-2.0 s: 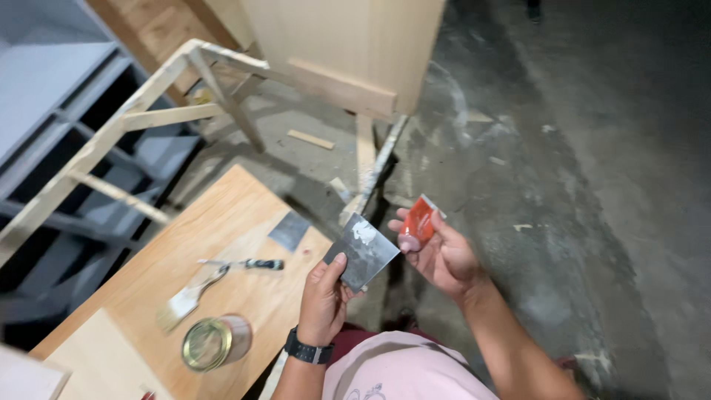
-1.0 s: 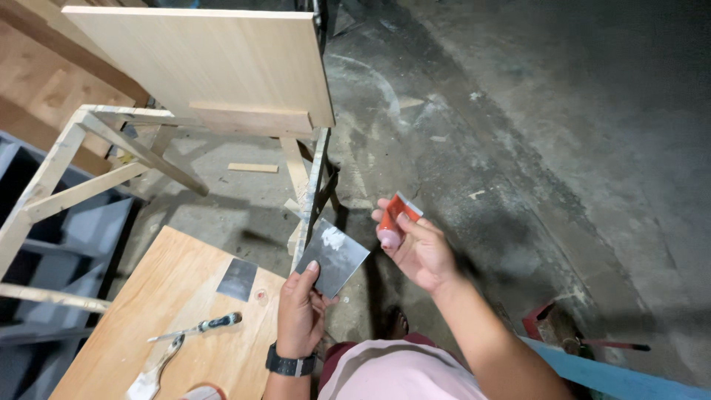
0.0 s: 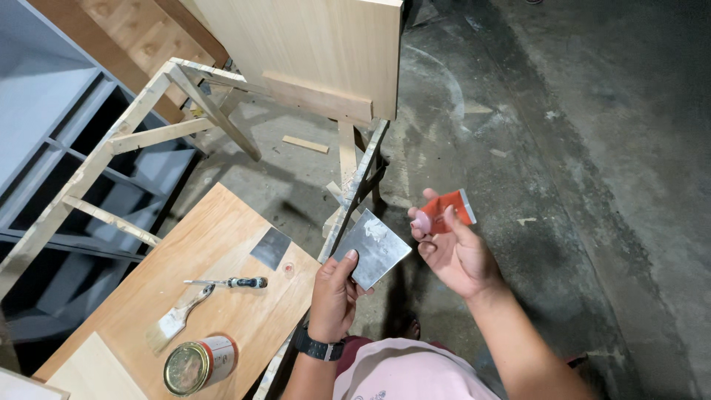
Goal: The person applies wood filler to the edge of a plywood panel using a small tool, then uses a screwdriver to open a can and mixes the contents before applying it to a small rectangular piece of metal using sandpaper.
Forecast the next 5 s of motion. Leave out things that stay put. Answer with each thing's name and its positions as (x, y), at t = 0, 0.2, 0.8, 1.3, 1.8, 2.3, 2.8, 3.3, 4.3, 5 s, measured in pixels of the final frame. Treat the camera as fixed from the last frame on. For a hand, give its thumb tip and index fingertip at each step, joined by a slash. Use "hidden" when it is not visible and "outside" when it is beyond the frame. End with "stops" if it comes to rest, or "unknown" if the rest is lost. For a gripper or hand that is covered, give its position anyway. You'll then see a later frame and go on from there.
metal scraper blade with filler: (372, 249) (379, 249) (394, 251) (396, 255) (400, 253) (398, 253) (395, 253) (396, 250) stops
red hardener tube: (443, 213) (450, 214) (461, 219) (454, 220) (450, 219) (436, 223) (427, 224) (422, 223) (415, 227) (413, 223)
left hand: (355, 253)/(357, 269) (360, 255)/(365, 268) (376, 257)/(384, 266) (379, 259)/(388, 265) (381, 258)/(390, 267) (377, 256)/(387, 266) (376, 256)/(385, 270) (378, 256)/(386, 264) (376, 252)/(384, 262) (373, 252)/(379, 260)
right hand: (448, 208)/(428, 194) (446, 216)/(424, 205) (451, 218)/(435, 213) (443, 217)/(436, 215) (439, 215)/(431, 218) (434, 217)/(423, 221) (430, 215)/(418, 221) (427, 214)/(416, 215) (418, 213)/(408, 216) (416, 212)/(408, 214)

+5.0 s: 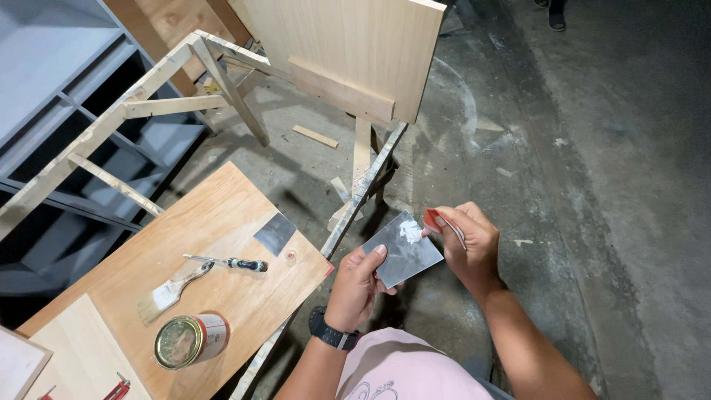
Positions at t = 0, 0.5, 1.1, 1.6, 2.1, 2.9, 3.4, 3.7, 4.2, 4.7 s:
metal scraper blade with filler: (402, 249) (391, 246) (255, 277) (210, 277) (206, 272) (230, 236) (325, 174) (389, 162) (440, 152) (424, 155)
red hardener tube: (440, 223) (452, 206) (313, 256) (272, 295) stops
dark metal scraper blade: (276, 233) (276, 233) (276, 233) (276, 233) (285, 229) (316, 210) (355, 223) (413, 211) (471, 199) (504, 167)
left hand: (384, 249)/(390, 258) (371, 250)/(376, 259) (238, 290)/(246, 288) (194, 285)/(203, 286) (187, 286)/(198, 284) (212, 247)/(227, 260) (299, 185)/(324, 182) (361, 170)/(386, 174) (415, 157)/(432, 165) (399, 155)/(414, 156)
right hand: (437, 215)/(428, 215) (444, 207)/(433, 211) (319, 257)/(319, 251) (289, 271)/(288, 272) (291, 227)/(301, 217) (330, 217)/(331, 204) (372, 237)/(371, 232) (417, 224)/(405, 215) (468, 208)/(467, 220) (507, 172)/(498, 169)

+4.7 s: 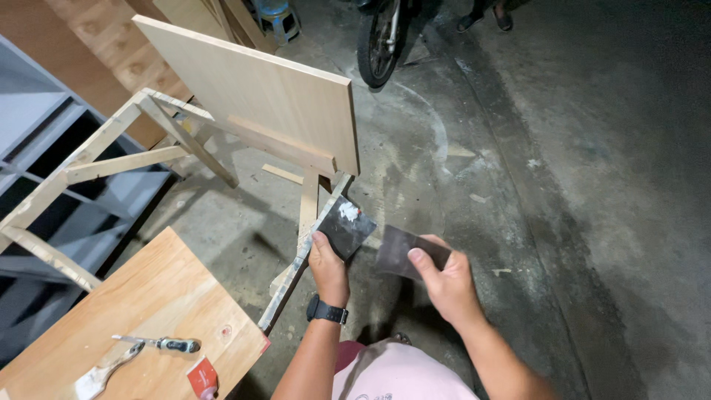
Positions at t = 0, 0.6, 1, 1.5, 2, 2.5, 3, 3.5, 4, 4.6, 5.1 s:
metal scraper blade with filler: (345, 227) (363, 241) (369, 255) (373, 261) (380, 269) (377, 272) (373, 267) (364, 243) (388, 244) (389, 247) (390, 253)
dark metal scraper blade: (409, 253) (443, 241) (439, 231) (430, 232) (415, 241) (408, 251) (408, 259) (436, 231) (418, 251) (417, 243) (418, 243)
left hand: (315, 231)/(336, 227) (338, 234)/(353, 242) (351, 246)/(352, 248) (368, 251)/(367, 248) (374, 255)/(377, 255) (372, 252)/(375, 257) (371, 249)/(377, 252) (346, 234)/(349, 233) (370, 237)/(377, 233) stops
right hand: (417, 254)/(409, 249) (444, 231)/(453, 218) (441, 226)/(447, 214) (435, 226)/(436, 213) (420, 236)/(415, 224) (413, 245)/(407, 236) (410, 255)/(405, 243) (444, 234)/(453, 223) (430, 277)/(419, 268) (430, 261)/(413, 254) (427, 260)/(411, 252)

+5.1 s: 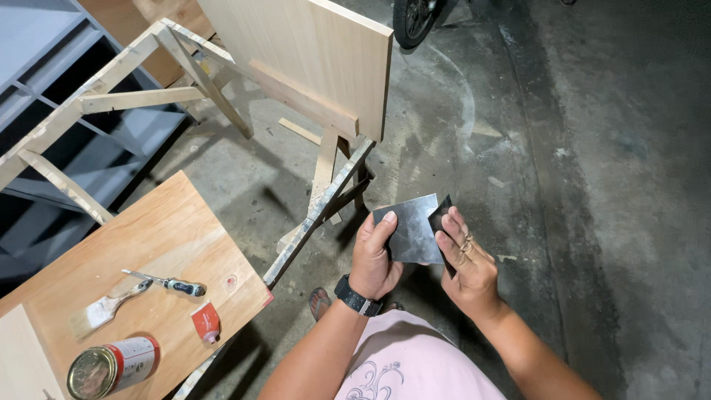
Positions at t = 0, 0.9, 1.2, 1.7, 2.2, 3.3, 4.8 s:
metal scraper blade with filler: (408, 231) (404, 233) (406, 238) (402, 244) (400, 242) (395, 248) (385, 249)
dark metal scraper blade: (442, 227) (484, 218) (485, 217) (462, 223) (454, 235) (435, 243) (426, 246)
left hand: (394, 212)/(396, 213) (387, 214)/(388, 216) (392, 216)/(397, 223) (392, 222)/(398, 230) (386, 222)/(393, 230) (386, 227)/(390, 230) (374, 233)/(377, 234)
right hand: (447, 244)/(432, 234) (489, 219)/(493, 205) (491, 216)/(493, 196) (472, 223)/(468, 208) (460, 234)/(456, 220) (457, 255)/(421, 250) (449, 258)/(412, 260)

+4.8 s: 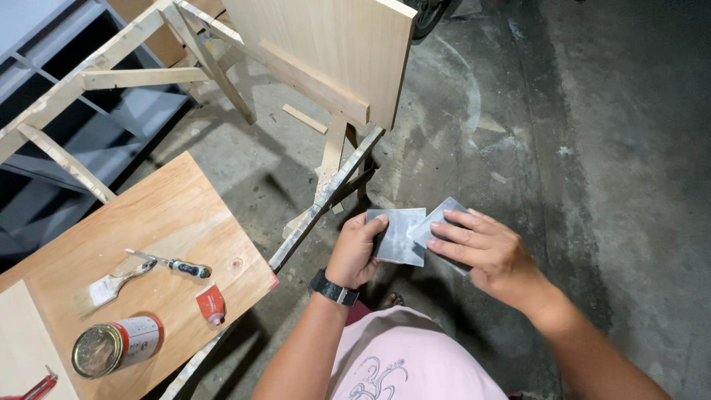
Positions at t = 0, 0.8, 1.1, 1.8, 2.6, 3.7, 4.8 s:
metal scraper blade with filler: (396, 236) (397, 238) (397, 238) (401, 238) (406, 231) (404, 203) (393, 182)
dark metal scraper blade: (442, 232) (440, 237) (447, 234) (450, 235) (455, 227) (454, 188) (431, 159)
left hand: (385, 220)/(388, 221) (389, 221)/(392, 222) (389, 222)/(391, 223) (391, 221)/(394, 222) (399, 216)/(401, 216) (395, 188)/(398, 189) (387, 164)/(390, 167)
right hand: (466, 244)/(428, 246) (464, 250)/(427, 252) (475, 247)/(434, 247) (476, 248)/(437, 252) (483, 238)/(439, 242) (476, 200)/(438, 201) (461, 164)/(423, 174)

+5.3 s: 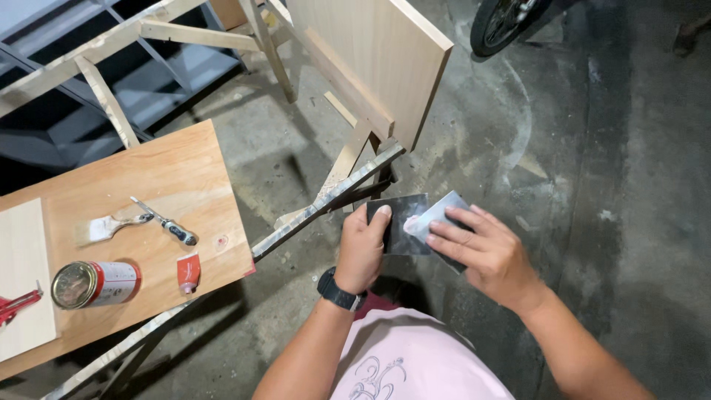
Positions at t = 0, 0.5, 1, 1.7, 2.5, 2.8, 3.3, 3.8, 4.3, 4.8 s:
metal scraper blade with filler: (397, 224) (406, 230) (413, 231) (408, 234) (398, 211) (410, 214) (423, 220) (419, 225) (431, 235) (444, 252)
dark metal scraper blade: (442, 227) (461, 231) (463, 217) (446, 218) (476, 224) (452, 242) (462, 227) (457, 223) (474, 228) (490, 232)
left hand: (379, 207)/(385, 213) (390, 218)/(400, 211) (401, 217)/(410, 215) (392, 215)/(399, 221) (383, 192)/(393, 198) (393, 206)/(399, 200) (408, 206)/(417, 200) (405, 208)/(408, 211) (414, 210)/(416, 212) (435, 227)/(439, 226)
right hand: (461, 242)/(426, 240) (465, 237)/(453, 229) (469, 216)/(463, 204) (452, 219)/(447, 212) (472, 225)/(465, 214) (466, 262)/(451, 256) (474, 243)/(457, 236) (462, 240)/(447, 231) (450, 237)/(450, 211) (490, 232)/(484, 220)

